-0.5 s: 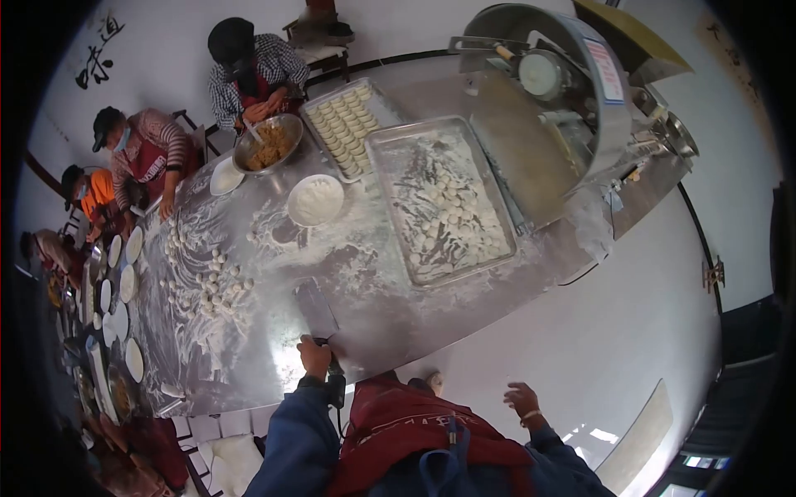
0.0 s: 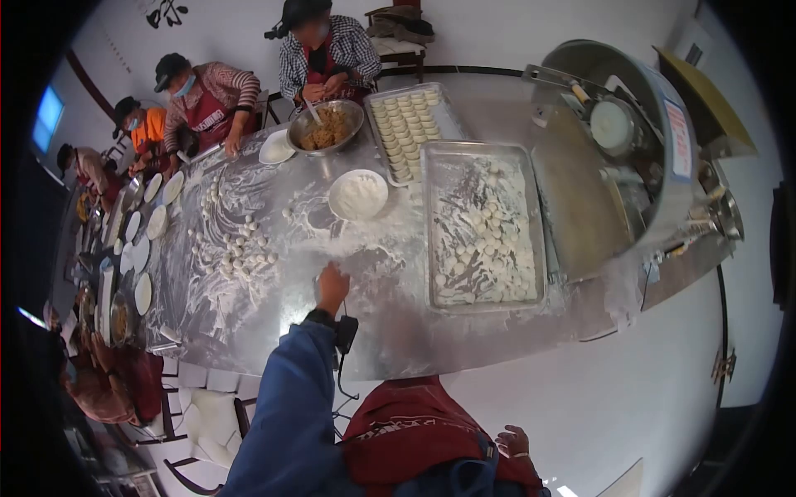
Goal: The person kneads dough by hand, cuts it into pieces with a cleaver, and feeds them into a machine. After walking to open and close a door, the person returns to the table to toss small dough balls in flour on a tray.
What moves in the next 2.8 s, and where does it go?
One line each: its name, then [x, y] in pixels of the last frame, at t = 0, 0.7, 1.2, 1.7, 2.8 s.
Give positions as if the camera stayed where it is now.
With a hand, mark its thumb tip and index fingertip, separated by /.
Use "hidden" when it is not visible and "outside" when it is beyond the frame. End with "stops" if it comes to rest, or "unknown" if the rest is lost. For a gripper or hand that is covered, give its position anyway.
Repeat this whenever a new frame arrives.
bunch of small floured dough balls: [489, 239] [489, 239] [492, 257] [494, 275] [488, 283]
left hand: [345, 275]/[338, 262] [382, 198]/[382, 191] [514, 244]/[523, 228] [493, 262]/[501, 256] [448, 363]/[443, 357]
right hand: [504, 434]/[506, 428] [535, 400]/[534, 398] [547, 421]/[549, 419] [551, 403]/[550, 400] [597, 376]/[594, 372]

